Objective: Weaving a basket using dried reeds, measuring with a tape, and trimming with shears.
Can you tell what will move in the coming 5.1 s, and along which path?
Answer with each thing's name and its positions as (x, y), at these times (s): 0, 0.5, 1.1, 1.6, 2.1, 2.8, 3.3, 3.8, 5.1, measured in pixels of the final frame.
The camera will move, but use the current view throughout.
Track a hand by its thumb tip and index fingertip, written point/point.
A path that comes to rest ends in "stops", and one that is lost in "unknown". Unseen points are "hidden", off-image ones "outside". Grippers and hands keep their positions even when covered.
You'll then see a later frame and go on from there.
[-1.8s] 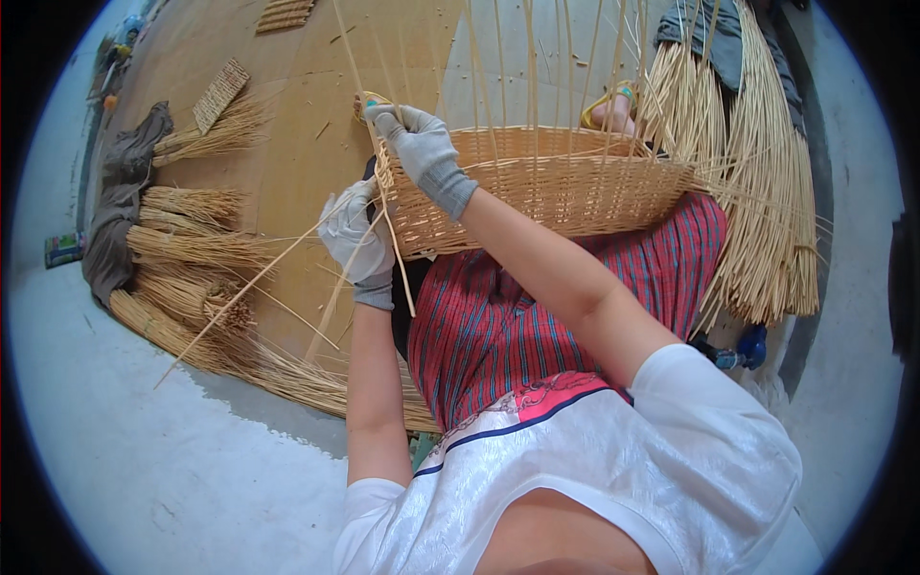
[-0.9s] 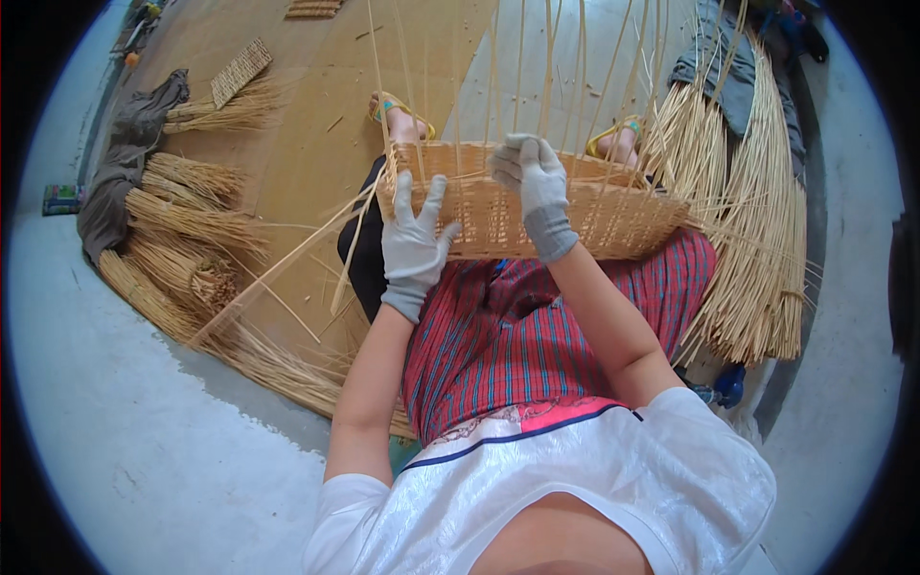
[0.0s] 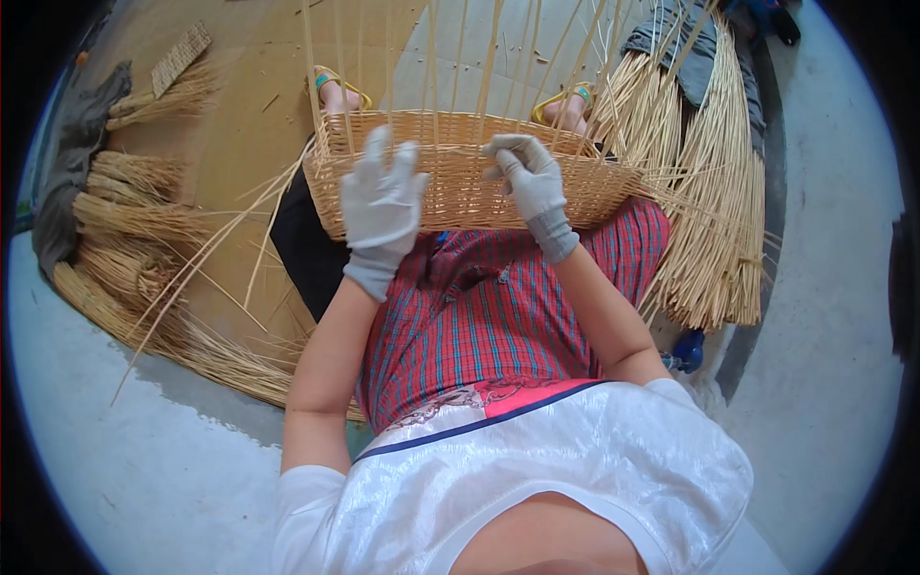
woven reed basket: (471, 172) (469, 172) (469, 166) (472, 169) (449, 165) (420, 171) (414, 166) (427, 170) (403, 179)
left hand: (423, 183)/(414, 133) (331, 189)/(313, 187) (340, 166)/(324, 155) (337, 159)/(312, 166) (421, 177)/(402, 145) (343, 163)/(327, 149) (350, 167)/(325, 153) (363, 162)/(342, 142) (310, 171)/(296, 170)
right hand: (496, 146)/(494, 120) (347, 267)/(316, 238) (417, 160)/(404, 159) (415, 112)/(437, 64) (423, 111)/(416, 68) (347, 196)/(328, 179) (350, 217)/(335, 194) (397, 182)/(380, 171) (385, 196)/(379, 153)

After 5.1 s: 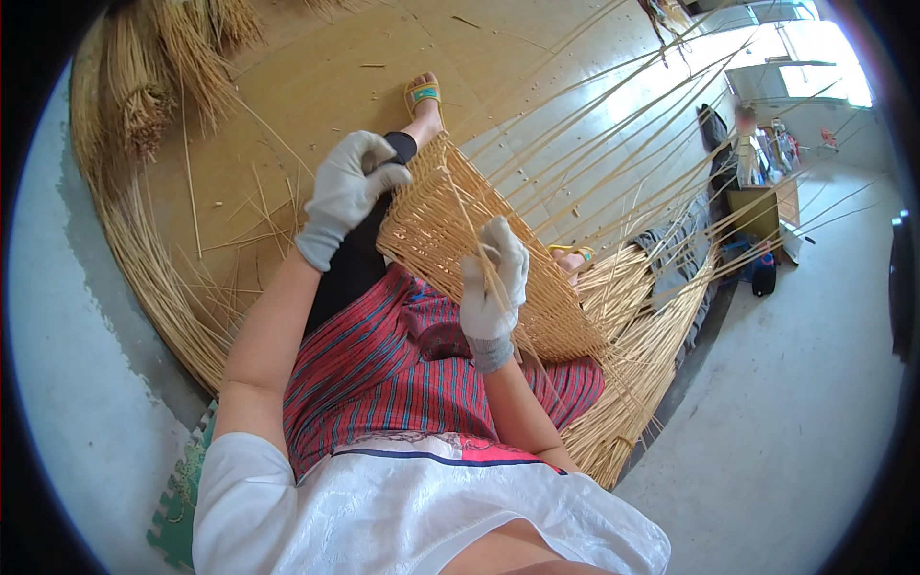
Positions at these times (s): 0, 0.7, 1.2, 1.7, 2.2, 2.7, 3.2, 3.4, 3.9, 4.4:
woven reed basket: (492, 256) (489, 249) (495, 254) (504, 265) (500, 264) (507, 268) (508, 270) (508, 267) (496, 254) (512, 251)
left hand: (406, 173)/(392, 159) (418, 199)/(432, 172) (425, 197)/(427, 169) (437, 144)/(437, 146) (435, 165)/(442, 149) (429, 198)/(454, 166) (454, 240)/(476, 192) (461, 248)/(481, 190) (445, 195)/(438, 162) (459, 190)/(467, 162)
right hand: (464, 255)/(490, 222) (423, 209)/(443, 179) (421, 237)/(444, 196) (431, 91)/(430, 80) (463, 147)/(459, 133) (412, 278)/(407, 257) (506, 235)/(498, 232) (536, 169)/(546, 156) (504, 228)/(515, 202) (409, 193)/(405, 173)

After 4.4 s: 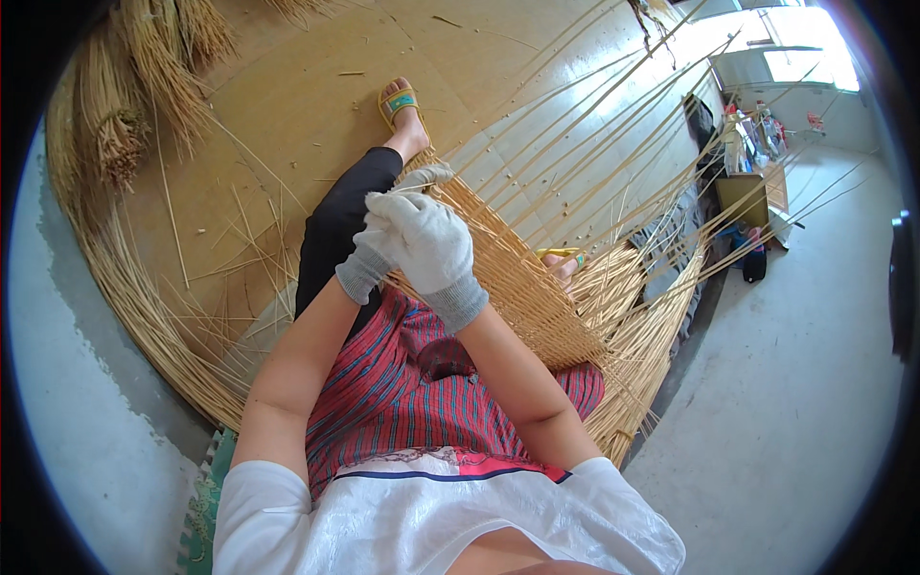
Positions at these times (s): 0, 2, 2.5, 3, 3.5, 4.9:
woven reed basket: (500, 270) (479, 273) (468, 264) (468, 261) (468, 291) (512, 286)
blue tape measure: (409, 311) (409, 311) (409, 311) (409, 311) hidden (455, 410)
left hand: (441, 213)/(447, 180) (404, 199)/(400, 168) (392, 172)/(396, 135) (377, 160)/(391, 117) (373, 204)/(373, 153) (511, 457)/(509, 415)
right hand: (390, 219)/(384, 199) (512, 350)/(521, 337) (559, 326)/(562, 327) (513, 352)/(513, 341) (384, 295)/(382, 289) (474, 449)/(496, 417)

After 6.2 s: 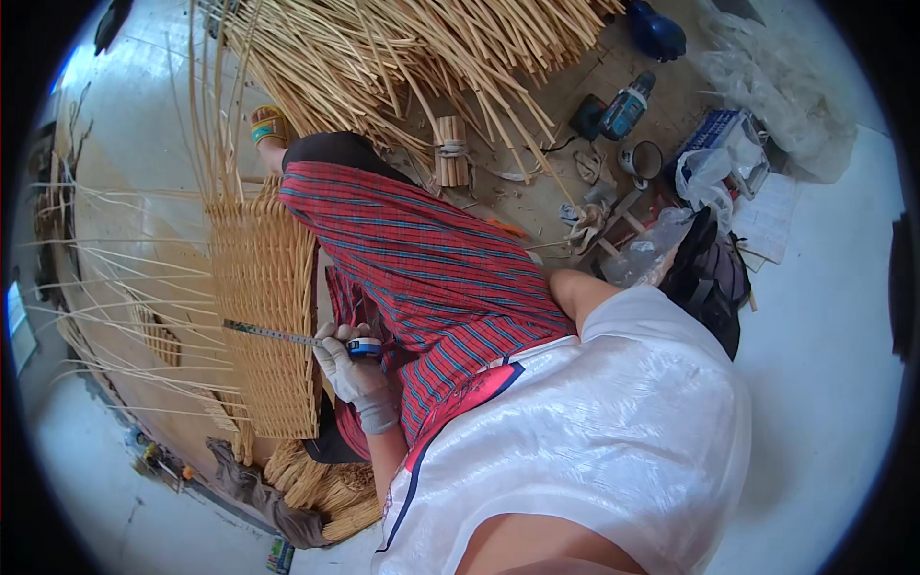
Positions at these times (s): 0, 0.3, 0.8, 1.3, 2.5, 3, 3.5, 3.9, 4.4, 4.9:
woven reed basket: (264, 316) (264, 316) (264, 316) (264, 316) (264, 316) (280, 336) (290, 305) (298, 303) (287, 301) (285, 305)
blue tape measure: (364, 346) (363, 351) (342, 331) (381, 284) (355, 367) (368, 361) (369, 357) (370, 384) (367, 370) (362, 373)
orange-handled pruning shears: (506, 229) hidden hidden hidden (371, 122) (324, 209) (305, 171) stops
left hand: (324, 337)/(328, 324) (321, 342)/(329, 330) (292, 320)/(311, 301) (335, 280)/(344, 266) (316, 368)/(323, 355) (331, 363)/(338, 351) (332, 354)/(339, 347) (332, 380)/(337, 374) (333, 370)/(342, 364) (328, 373)/(334, 366)

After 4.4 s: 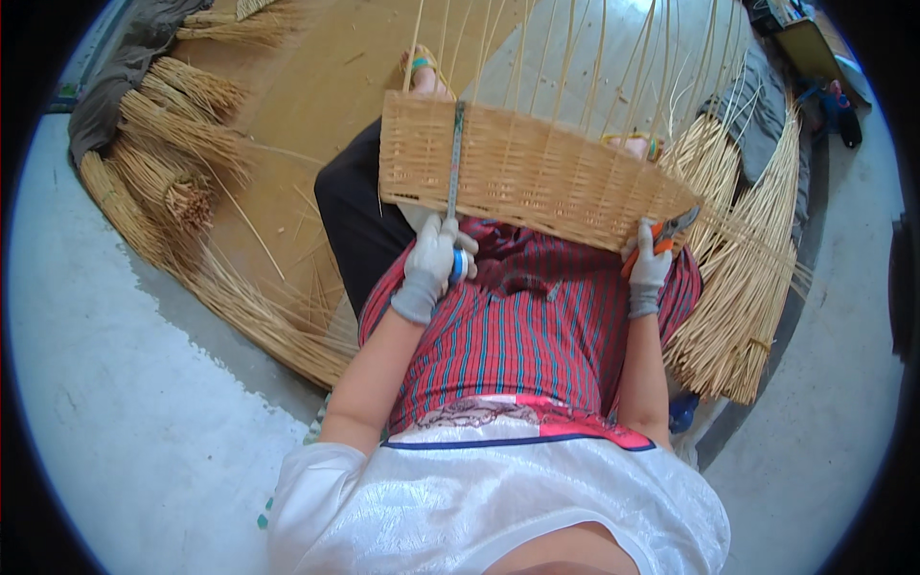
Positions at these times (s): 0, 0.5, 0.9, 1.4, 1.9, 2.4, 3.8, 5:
blue tape measure: (459, 266) (453, 260) hidden hidden hidden hidden (495, 150) hidden
orange-handled pruning shears: (663, 237) (660, 237) (612, 182) (535, 69) (529, 74) (532, 75) (573, 114) (573, 200)
left hand: (451, 220)/(457, 230) (448, 214)/(452, 219) (408, 95)/(403, 87) (442, 90)/(430, 89) (452, 102)/(440, 95) (449, 84)/(428, 86) (514, 123)/(504, 124) (529, 122)/(525, 100)
right hand: (645, 224)/(643, 220) (643, 224)/(643, 217) (614, 201)/(633, 171) (562, 62)/(556, 46) (564, 60)/(535, 42) (559, 56)/(536, 44) (554, 129)/(539, 125) (563, 186)/(549, 202)

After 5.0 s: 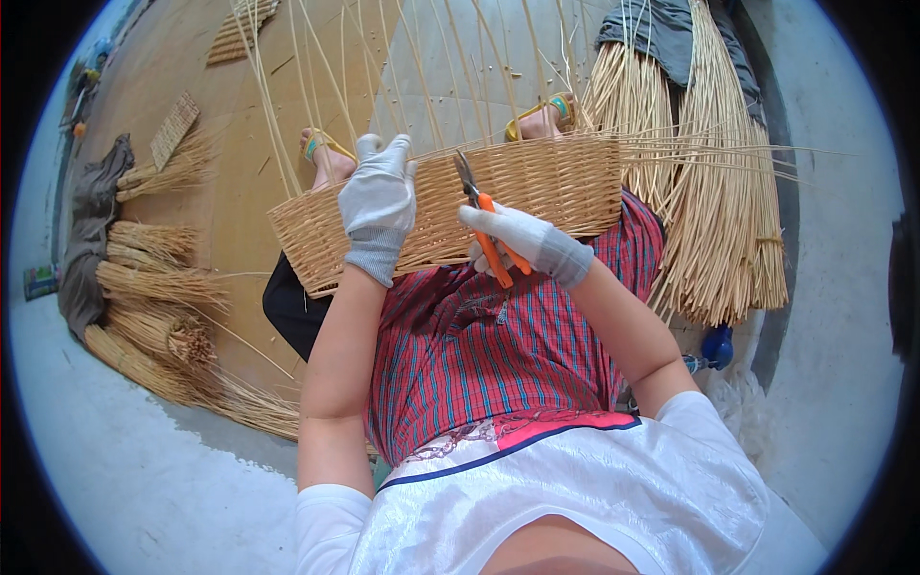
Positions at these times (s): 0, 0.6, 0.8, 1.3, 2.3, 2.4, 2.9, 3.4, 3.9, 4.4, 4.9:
blue tape measure: hidden (414, 231) (417, 221) (408, 231) (389, 250) (403, 272) (481, 387) (471, 301) (481, 301) (523, 297) (534, 287)
orange-handled pruning shears: (482, 213) (532, 151) (512, 127) (497, 113) (493, 103) (513, 156) (536, 305) (670, 256) stops
left hand: (410, 163)/(397, 145) (429, 169)/(422, 166) (425, 160)/(415, 158) (418, 177)/(405, 152) (403, 192)/(397, 162) (424, 202)/(409, 163) (517, 354)/(516, 293) (455, 241)/(472, 254) (470, 254)/(479, 250) (512, 246)/(526, 258) (522, 242)/(531, 252)
right hand: (461, 207)/(465, 223) (516, 175)/(536, 163) (533, 120)/(527, 96) (519, 85)/(496, 76) (490, 128)/(482, 121) (487, 191)/(483, 192) (513, 344)/(513, 331) (650, 245)/(642, 244) (658, 241)/(649, 237) (651, 249)/(643, 245) (655, 246)/(642, 238)

